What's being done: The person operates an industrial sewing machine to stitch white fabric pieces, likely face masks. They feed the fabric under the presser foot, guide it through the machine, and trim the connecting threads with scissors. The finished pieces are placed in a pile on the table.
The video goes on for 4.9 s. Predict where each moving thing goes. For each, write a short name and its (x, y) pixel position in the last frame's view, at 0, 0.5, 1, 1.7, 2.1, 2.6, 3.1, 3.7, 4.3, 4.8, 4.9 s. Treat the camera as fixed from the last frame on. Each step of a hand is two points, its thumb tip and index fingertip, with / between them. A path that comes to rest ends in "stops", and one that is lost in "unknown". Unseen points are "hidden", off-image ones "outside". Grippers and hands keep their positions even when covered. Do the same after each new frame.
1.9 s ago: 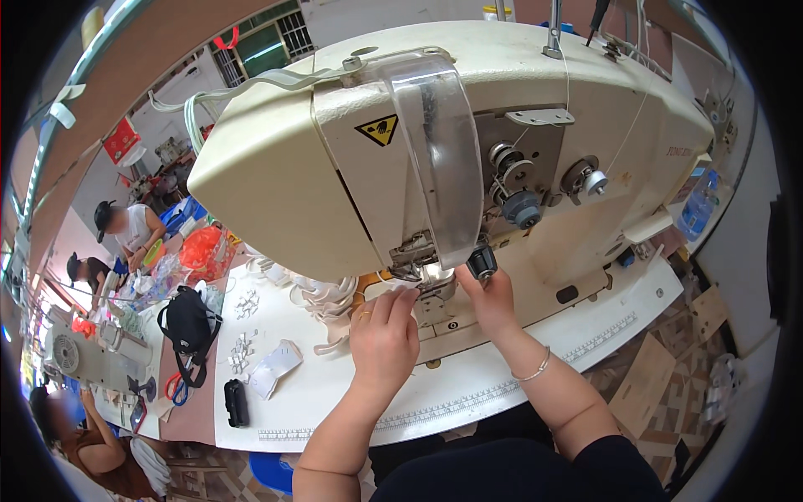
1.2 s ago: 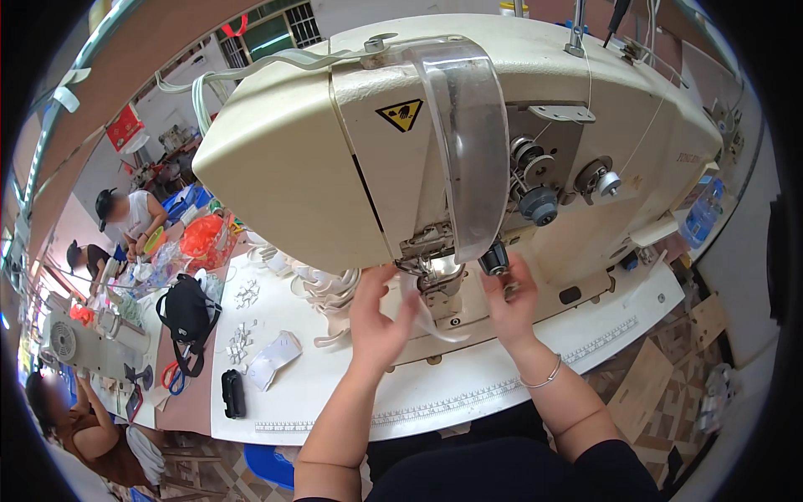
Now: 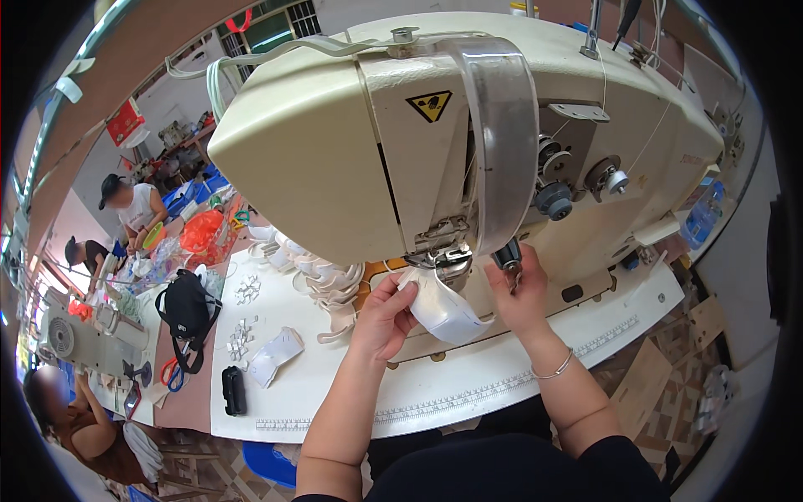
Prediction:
white fabric piece: (442, 310) (447, 307) (441, 303) (436, 301) (436, 296) (436, 295) (436, 295) (433, 292) (425, 281) (420, 276) (419, 275)
blue-handled thread snips: (516, 281) (503, 286) (494, 283) (497, 291) (493, 286) (493, 286) (486, 292) (483, 294) (477, 297) (501, 289) (518, 281)
left hand: (411, 283)/(413, 276) (419, 292)/(415, 284) (413, 275)/(409, 267) (438, 307)/(418, 281) (434, 297)/(415, 274) (434, 296)/(416, 275) (422, 277)/(414, 261) (419, 300)/(408, 289) (424, 293)/(419, 289) (423, 280)/(418, 271) (422, 277)/(418, 267)
right hand: (487, 267)/(494, 261) (471, 303)/(469, 299) (462, 298)/(463, 293) (467, 306)/(465, 302) (460, 305)/(461, 301) (461, 302)/(462, 298) (453, 304)/(456, 304) (452, 297)/(454, 300) (451, 291)/(450, 294) (476, 277)/(481, 283) (491, 259)/(498, 264)

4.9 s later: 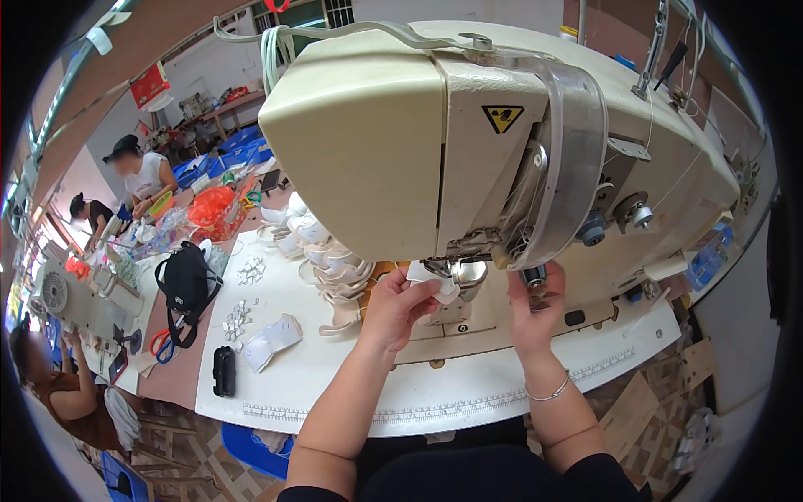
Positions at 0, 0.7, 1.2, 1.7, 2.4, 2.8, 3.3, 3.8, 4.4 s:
white fabric piece: (432, 280) (433, 279) (430, 279) (434, 271) (429, 274) (421, 273) (410, 276) stops
blue-handled thread snips: (538, 299) (516, 296) (479, 319) (488, 324) (479, 348) (479, 346) (489, 350) stops
left hand: (434, 282)/(431, 272) (432, 279)/(426, 267) (434, 284)/(426, 271) (427, 264)/(431, 258) (414, 262)/(420, 261) (407, 259)/(412, 254) (416, 285)/(414, 273) (416, 278)/(416, 266) (412, 286)/(413, 283)
right hand: (506, 273)/(512, 280) (495, 285)/(502, 276) (473, 307)/(462, 285) (475, 302)/(467, 285) (473, 355)/(480, 333) (484, 343)/(488, 327) (481, 309)/(484, 300) (502, 267)/(502, 266) (499, 256)/(502, 246)

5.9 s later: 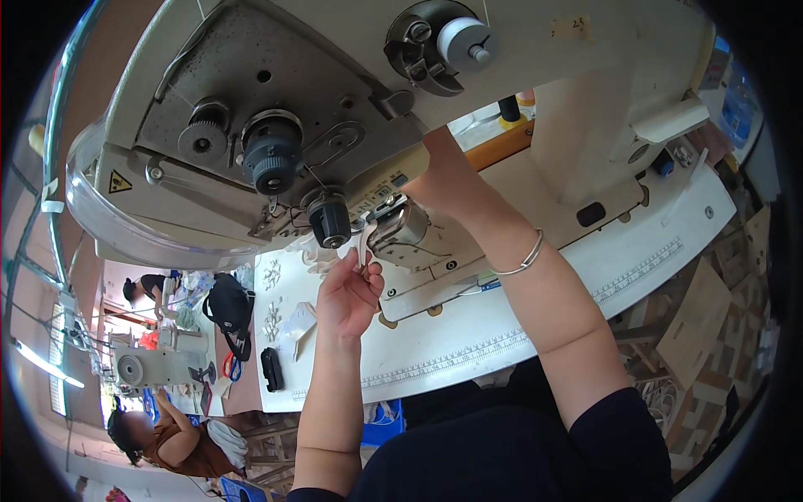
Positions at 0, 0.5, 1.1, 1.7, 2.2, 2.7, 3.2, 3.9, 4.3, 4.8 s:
white fabric piece: (358, 243) (356, 244) (355, 248) (358, 244) (361, 243) (364, 243) (366, 267) (374, 251) (379, 243) (383, 232)
left hand: (346, 253)/(356, 253) (346, 253)/(356, 252) (347, 253)/(357, 252) (353, 250)/(360, 251) (359, 245)/(363, 239) (364, 246)/(365, 237) (383, 271)/(387, 260) (398, 282)/(392, 267) (389, 269)/(391, 254) (372, 252)/(378, 240)
right hand: (394, 167)/(402, 159) (391, 165)/(399, 157) (388, 167)/(386, 141) (394, 180)/(388, 147) (421, 191)/(424, 163) (443, 234)/(452, 204) (407, 254)/(410, 260) (407, 248)/(413, 257) (423, 246)/(398, 235) (428, 247)/(411, 240)

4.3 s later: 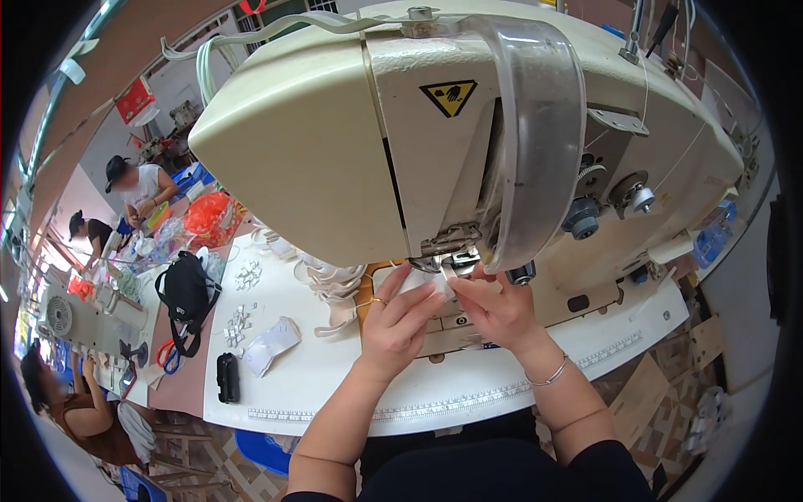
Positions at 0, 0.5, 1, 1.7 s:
white fabric piece: (427, 284) (431, 274) (416, 264) (417, 258)
left hand: (422, 309)/(440, 296) (408, 289)/(428, 280) (406, 268)/(414, 270) (419, 268)/(417, 241)
right hand: (462, 297)/(455, 282) (466, 299)/(462, 289) (486, 327)/(487, 320) (493, 362)/(495, 353)

